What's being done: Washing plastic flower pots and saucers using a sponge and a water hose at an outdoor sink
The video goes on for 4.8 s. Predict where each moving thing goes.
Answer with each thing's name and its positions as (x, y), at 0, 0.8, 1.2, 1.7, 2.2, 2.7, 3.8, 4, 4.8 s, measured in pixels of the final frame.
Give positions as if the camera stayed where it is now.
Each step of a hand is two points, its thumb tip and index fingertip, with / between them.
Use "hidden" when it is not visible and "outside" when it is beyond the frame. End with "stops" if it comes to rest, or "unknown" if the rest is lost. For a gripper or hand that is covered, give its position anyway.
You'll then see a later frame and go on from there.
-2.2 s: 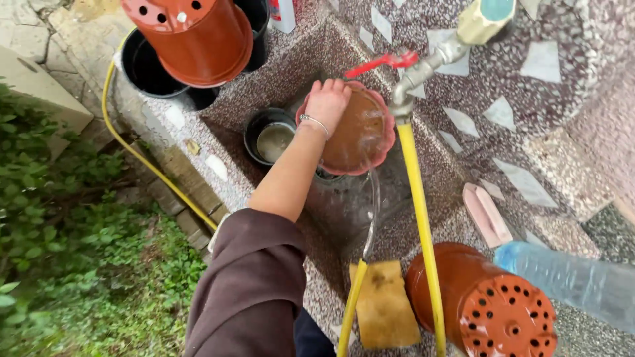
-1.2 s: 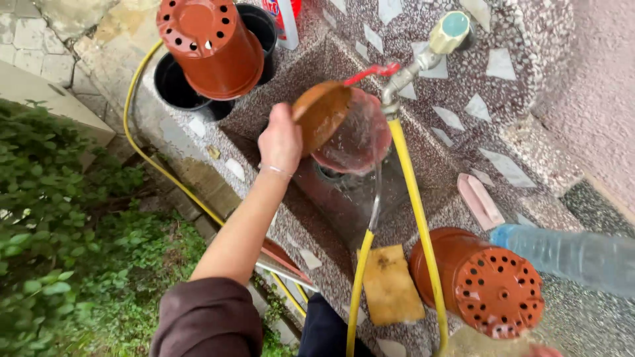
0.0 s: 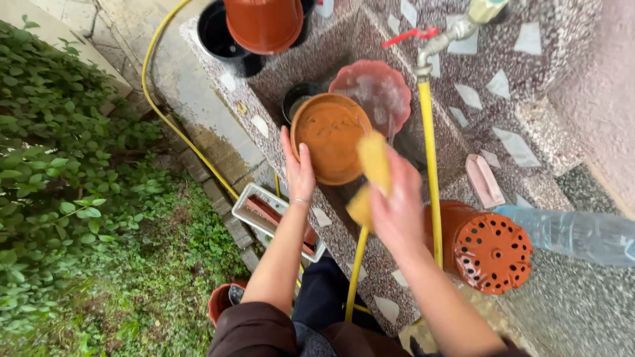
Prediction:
orange plastic saucer: (330, 139) (338, 134) (333, 132) (316, 117) (338, 140) (322, 126) (344, 129) (346, 129) (387, 134)
yellow sponge: (370, 177) (357, 112) (313, 146) (347, 144) (342, 108) (316, 164) (352, 143) (365, 205) (387, 234)
left hand: (305, 148)/(287, 132) (301, 132)/(299, 118) (289, 123)/(293, 113) (284, 112)/(283, 102) (298, 125)/(302, 114) (287, 114)/(288, 107) (306, 121)/(325, 131) (308, 118)/(323, 123) (346, 133)/(365, 127)
right hand: (374, 185)/(392, 152) (350, 127)/(358, 108) (313, 158)/(307, 158) (354, 162)/(350, 152) (317, 120)/(317, 121) (325, 173)/(324, 165) (345, 152)/(360, 129) (361, 194)/(374, 176) (388, 249)/(397, 226)

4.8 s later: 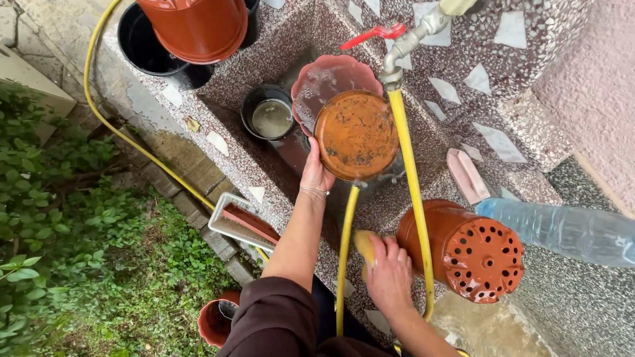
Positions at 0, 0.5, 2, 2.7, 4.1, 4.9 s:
orange plastic saucer: (356, 135) (360, 138) (356, 146) (351, 137) (351, 116) (338, 107)
yellow sponge: (366, 250) (383, 261) stops
yellow water hose: (345, 233) (345, 233) (345, 233) (345, 233) (345, 202) (365, 209)
left hand: (311, 139)/(332, 128) (320, 138)/(338, 132) (368, 145)/(349, 112) (377, 172)/(390, 149) (344, 134)/(335, 121) (342, 154)/(338, 156)
right hand: (370, 262)/(376, 236) (362, 174)/(367, 150) (401, 151)/(385, 151) (397, 142)/(379, 143) (347, 184)/(329, 194) (364, 184)/(346, 198)

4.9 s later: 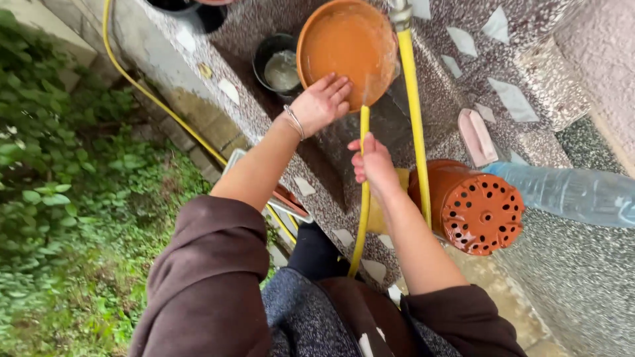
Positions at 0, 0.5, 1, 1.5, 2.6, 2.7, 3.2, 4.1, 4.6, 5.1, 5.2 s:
orange plastic saucer: (347, 55) (363, 80) (362, 91) (353, 73) (347, 70) (338, 64) (332, 62) (317, 52) (305, 75) (317, 62) (310, 67)
yellow water hose: (365, 159) (353, 161) (348, 161) (348, 155) (358, 178) stops
left hand: (348, 105)/(343, 107) (356, 113)/(356, 106) (351, 95)/(337, 92) (317, 63)/(323, 66) (302, 54)/(318, 59) (295, 48)/(312, 54) (281, 60)/(300, 60) (256, 60)/(285, 53) (244, 63)/(272, 66) (261, 48)/(299, 61) (239, 42)/(289, 51)
right hand: (367, 135)/(349, 149) (357, 139)/(338, 154) (352, 140)/(335, 155) (350, 134)/(342, 128) (346, 27)/(371, 4) (319, 44)/(333, 11) (285, 80)/(279, 45) (282, 97)/(280, 63) (342, 68)/(343, 36) (280, 71)/(279, 48) (277, 110)/(270, 90)

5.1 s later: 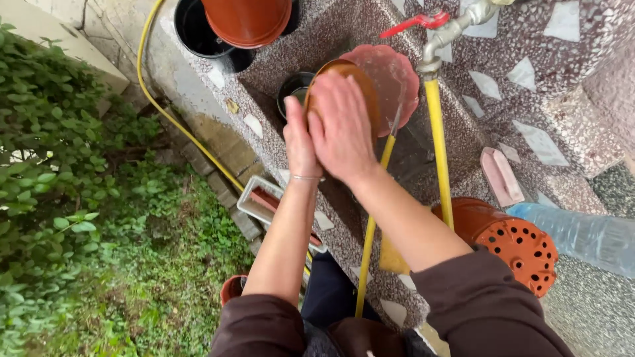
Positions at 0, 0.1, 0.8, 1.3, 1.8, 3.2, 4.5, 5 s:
orange plastic saucer: (344, 107) (338, 113) (347, 118) (373, 128) (341, 109) (349, 104) (311, 111) (247, 117)
yellow water hose: (384, 164) (384, 164) (384, 164) (383, 202) (376, 188) (394, 228) (381, 202) (365, 192)
left hand: (292, 96)/(326, 105) (273, 91)/(318, 97) (318, 123)/(328, 147) (357, 158)/(342, 171) (293, 104)/(314, 108) (358, 149)/(362, 144) (272, 126)/(276, 121) (218, 138)/(227, 131)
right hand: (310, 117)/(309, 96) (305, 152)/(299, 134) (374, 94)/(376, 100) (343, 152)/(343, 165) (370, 180)/(383, 161) (373, 210)/(379, 182) (379, 191)/(385, 170) (368, 188)/(373, 168)

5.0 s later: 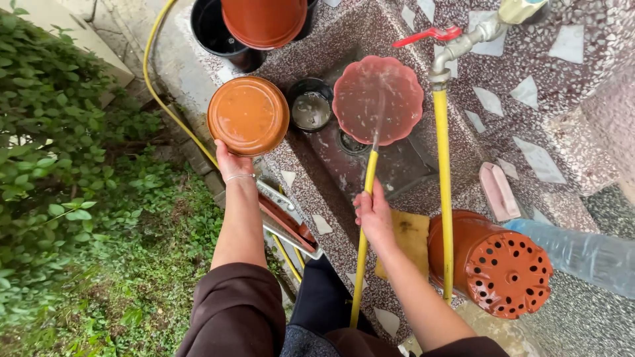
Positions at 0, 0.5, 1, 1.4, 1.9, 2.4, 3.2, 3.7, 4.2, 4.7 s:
yellow water hose: (367, 198) (374, 192) (397, 188) (403, 191) (404, 188) (401, 195) (386, 216) (371, 210) (380, 207) (398, 205)
pink scalloped flower pot: (377, 100) (377, 100) (375, 94) (380, 129) (390, 164) (372, 119) (396, 113) (390, 127) (364, 90) (366, 112)
left hand: (218, 135)/(227, 129) (332, 150)/(327, 131) (363, 145)/(365, 145) (387, 140)/(378, 139) (381, 140)/(375, 150) (322, 119)/(328, 122) (392, 140)/(391, 130) (351, 156)/(346, 162) (352, 138)/(354, 131) (332, 129)/(328, 116)
right hand: (366, 195)/(372, 175) (371, 193)/(366, 182) (377, 206)/(376, 187) (382, 205)/(380, 187) (382, 205)/(378, 189) (384, 205)/(380, 190) (371, 222)/(366, 200) (355, 209)/(349, 193) (363, 210)/(359, 195) (384, 206)/(382, 193)

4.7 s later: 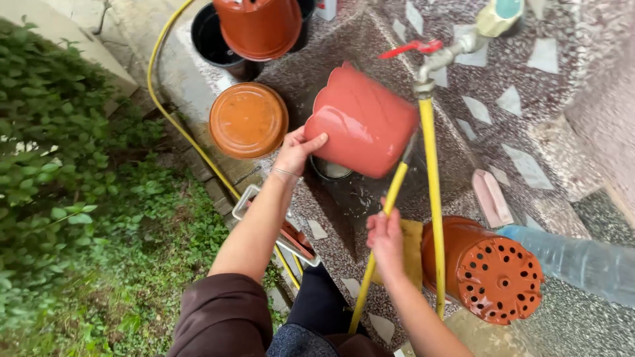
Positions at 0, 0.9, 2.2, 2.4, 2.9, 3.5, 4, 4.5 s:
yellow water hose: (387, 208) (388, 207) outside stops
pink scalloped flower pot: (361, 121) (321, 146) (294, 158) (387, 182) (271, 71) (563, 276) (572, 299) (583, 303)
left hand: (329, 137)/(326, 125) (277, 169)/(275, 164) (247, 217)/(242, 188) (322, 252)/(310, 252) (293, 184)/(271, 183) outside outside (367, 224)/(365, 215)
right hand: (379, 212)/(378, 199) (382, 205)/(395, 196) (448, 263)/(469, 242) (530, 308)/(559, 293) (537, 331)/(567, 321) (623, 317)/outside (630, 319)/outside (411, 336)/(407, 315)

